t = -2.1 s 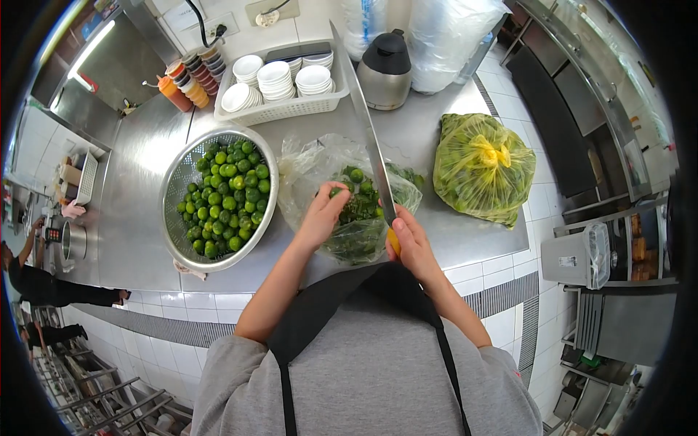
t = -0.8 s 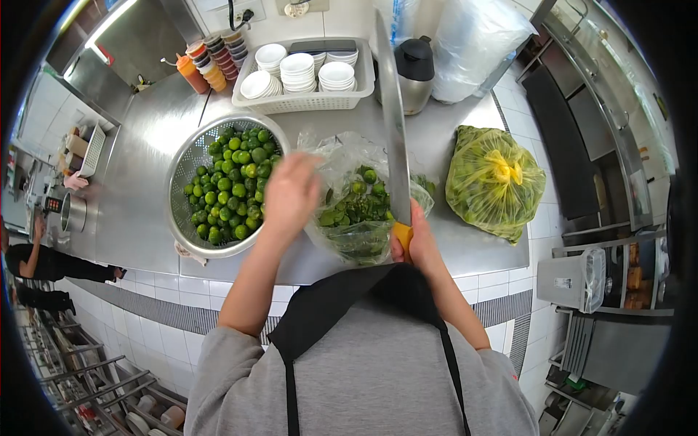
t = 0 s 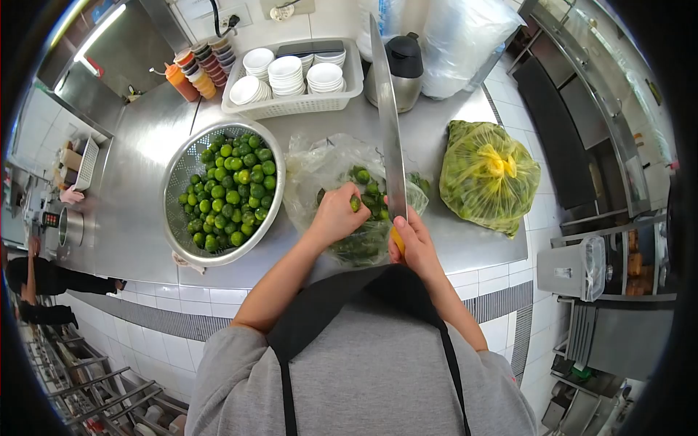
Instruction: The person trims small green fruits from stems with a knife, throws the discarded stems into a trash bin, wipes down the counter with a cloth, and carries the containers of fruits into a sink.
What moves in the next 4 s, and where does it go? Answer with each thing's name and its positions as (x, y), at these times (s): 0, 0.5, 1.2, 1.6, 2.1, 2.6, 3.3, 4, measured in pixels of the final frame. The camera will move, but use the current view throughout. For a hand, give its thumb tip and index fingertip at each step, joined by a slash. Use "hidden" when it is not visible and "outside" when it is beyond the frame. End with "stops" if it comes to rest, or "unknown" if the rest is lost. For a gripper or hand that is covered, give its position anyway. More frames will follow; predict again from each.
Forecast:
long knife with yellow handle: (393, 150) (367, 150) (378, 146) (416, 145) (417, 153) (390, 158) (377, 153) (383, 149)
small green citrus fruit: (354, 203) (369, 196) (278, 165) hidden hidden hidden hidden hidden
small green citrus fruit: hidden hidden hidden hidden hidden (354, 194) (371, 199) (376, 210)
left hand: (363, 203)/(357, 197) (367, 204)/(371, 186) (284, 177)/(279, 154) (205, 194)/(197, 174) (370, 198)/(380, 187) (351, 192)/(357, 186) (366, 202)/(370, 187) (376, 220)/(373, 203)
right hand: (396, 217)/(386, 204) (392, 223)/(384, 200) (405, 201)/(381, 194) (425, 207)/(408, 196) (422, 218)/(410, 205) (404, 219)/(392, 205) (398, 222)/(388, 203) (402, 202)/(378, 201)

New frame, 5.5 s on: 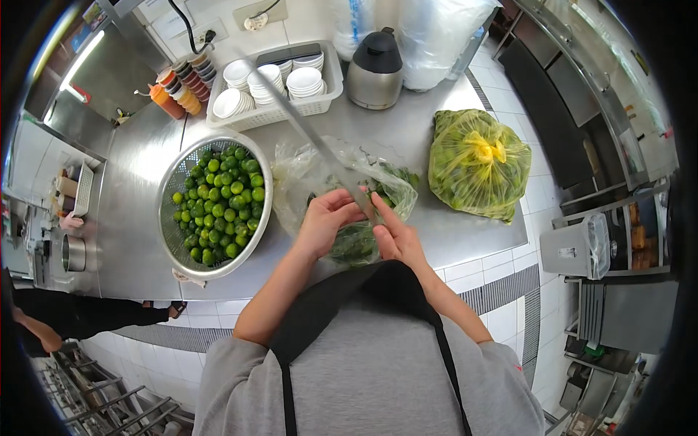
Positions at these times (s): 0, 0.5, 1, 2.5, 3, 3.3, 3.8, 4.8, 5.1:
long knife with yellow handle: (323, 150) (351, 150) (319, 154) (399, 149) (381, 157) (373, 154) (347, 151) (387, 141) (393, 137)
small green citrus fruit: hidden hidden hidden hidden (343, 189) (334, 193) (353, 199) hidden hidden
left hand: (356, 206)/(360, 189) (351, 208)/(347, 188) (354, 208)/(353, 189) (348, 205)/(348, 192) (345, 194)/(347, 178) (334, 197)/(339, 186) (353, 206)/(353, 185) (319, 195)/(320, 180) (349, 173)/(350, 161)
right hand: (372, 228)/(377, 196) (380, 216)/(374, 200) (365, 224)/(367, 196) (425, 192)/(404, 231) (408, 209)/(389, 206) (398, 210)/(381, 205) (381, 221)/(371, 202) (412, 194)/(391, 184) (415, 203)/(393, 195)

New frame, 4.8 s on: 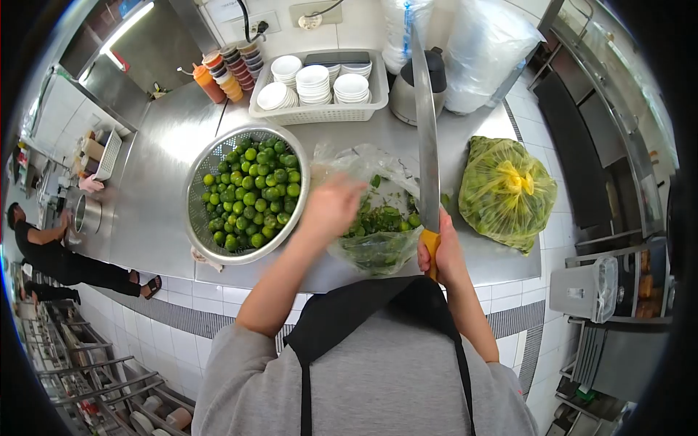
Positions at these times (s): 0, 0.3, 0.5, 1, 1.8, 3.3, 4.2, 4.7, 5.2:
long knife with yellow handle: (429, 158) (434, 155) (432, 158) (353, 159) (380, 159) (434, 182) (395, 165) (405, 159) (459, 175)
small green citrus fruit: hidden hidden (389, 198) (381, 216) (385, 206) hidden hidden hidden hidden
small green citrus fruit: hidden hidden hidden hidden hidden (405, 223) (391, 212) (397, 225) hidden
left hand: (355, 200)/(359, 186) (384, 183)/(386, 172) (386, 204)/(393, 188) (382, 220)/(387, 201) (387, 214)/(385, 197) (404, 229)/(409, 214) (392, 220)/(391, 203) (397, 234)/(397, 217) (398, 216)/(402, 206)
right hand: (445, 213)/(425, 200) (447, 221)/(426, 211) (441, 226)/(424, 214) (394, 244)/(403, 207) (406, 231)/(399, 211) (441, 248)/(437, 228) (418, 237)/(409, 218) (419, 219)/(399, 210) (469, 225)/(449, 213)

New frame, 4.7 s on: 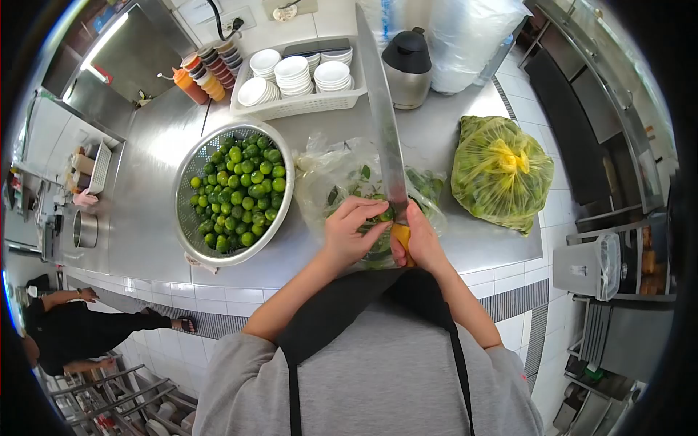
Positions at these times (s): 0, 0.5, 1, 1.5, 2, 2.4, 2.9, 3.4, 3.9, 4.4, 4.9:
long knife with yellow handle: (389, 144) (448, 156) (435, 158) (426, 157) (374, 160) (359, 155) (349, 153) (373, 146) (438, 163) (413, 162) (340, 159)
small green citrus fruit: hidden (408, 208) (386, 198) (364, 187) (377, 205) (374, 206) (370, 201) (376, 212) hidden hidden hidden
left hand: (386, 223)/(384, 206) (387, 203)/(391, 193) (405, 230)/(416, 218) (356, 182)/(366, 176) (378, 212)/(376, 193) (373, 218)/(375, 197) (370, 211)/(369, 191) (376, 219)/(373, 202) (391, 210)/(394, 198) (385, 205)/(388, 192) (378, 214)/(378, 195)
right hand: (408, 206)/(387, 197) (461, 209)/(440, 198) (444, 214)/(428, 206) (435, 218)/(420, 206) (404, 229)/(400, 207) (395, 226)/(384, 206) (397, 231)/(389, 209) (397, 203)/(378, 205) (444, 206)/(434, 203) (424, 224)/(419, 206) (385, 237)/(396, 201)

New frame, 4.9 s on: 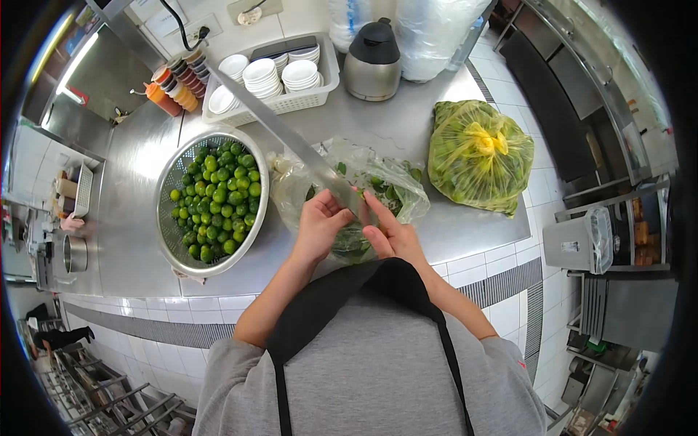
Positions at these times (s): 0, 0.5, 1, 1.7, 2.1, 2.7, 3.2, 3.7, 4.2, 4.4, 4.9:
long knife with yellow handle: (310, 158) (342, 146) (352, 142) (421, 136) (371, 146) (366, 143) (349, 142) (344, 152) (408, 130) (395, 134) (301, 158)
small green citrus fruit: (358, 194) (357, 195) (357, 212) hidden hidden hidden hidden hidden hidden hidden hidden
small green citrus fruit: hidden hidden hidden hidden (356, 193) (357, 191) (357, 190) (241, 188) hidden hidden hidden
left hand: (354, 210)/(353, 190) (358, 205)/(356, 186) (357, 223)/(356, 206) (382, 188)/(374, 179) (350, 196)/(357, 183) (352, 192)/(355, 191) (361, 200)/(355, 181) (249, 196)/(236, 174) (384, 173)/(379, 165) (379, 183)/(380, 169) (351, 206)/(354, 186)
right hand: (362, 232)/(371, 195) (385, 218)/(373, 197) (379, 196)/(363, 208) (436, 193)/(408, 186) (399, 209)/(384, 194) (394, 212)/(383, 194) (385, 214)/(372, 194) (381, 192)/(368, 230) (427, 175)/(418, 163) (423, 183)/(404, 177) (359, 227)/(365, 189)

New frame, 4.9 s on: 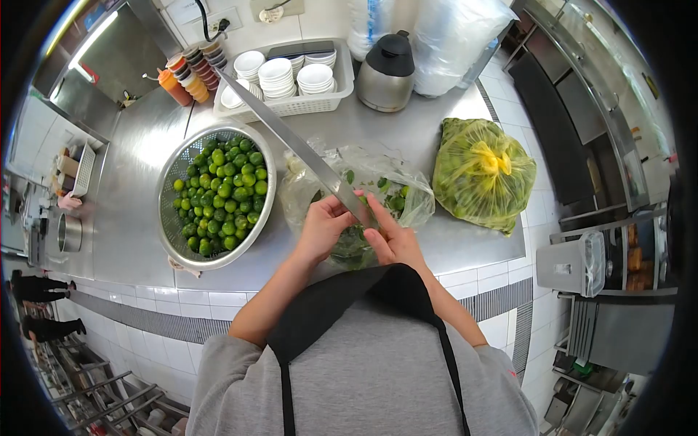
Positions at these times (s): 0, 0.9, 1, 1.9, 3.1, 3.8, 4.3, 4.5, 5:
long knife with yellow handle: (313, 161) (358, 140) (358, 139) (459, 148) (364, 140) (365, 131) (445, 164) (447, 172) (360, 155)
small green citrus fruit: (375, 189) (355, 201) (355, 210) hidden hidden hidden hidden hidden hidden
small green citrus fruit: hidden hidden hidden hidden (371, 189) (354, 200) hidden hidden hidden
small green citrus fruit: hidden hidden hidden hidden hidden hidden hidden (397, 202) (363, 201)
left hand: (357, 213)/(361, 194) (357, 211)/(352, 191) (356, 218)/(353, 202) (398, 184)/(396, 174) (366, 194)/(372, 179) (352, 206)/(345, 190) (375, 204)/(377, 198) (395, 209)/(397, 197) (357, 208)/(363, 191)
right hand: (364, 234)/(372, 197) (381, 209)/(363, 205) (382, 205)/(361, 208) (461, 209)/(435, 195) (391, 223)/(387, 194) (391, 190)/(359, 198) (460, 220)/(422, 214) (460, 226)/(425, 215) (387, 227)/(383, 201)

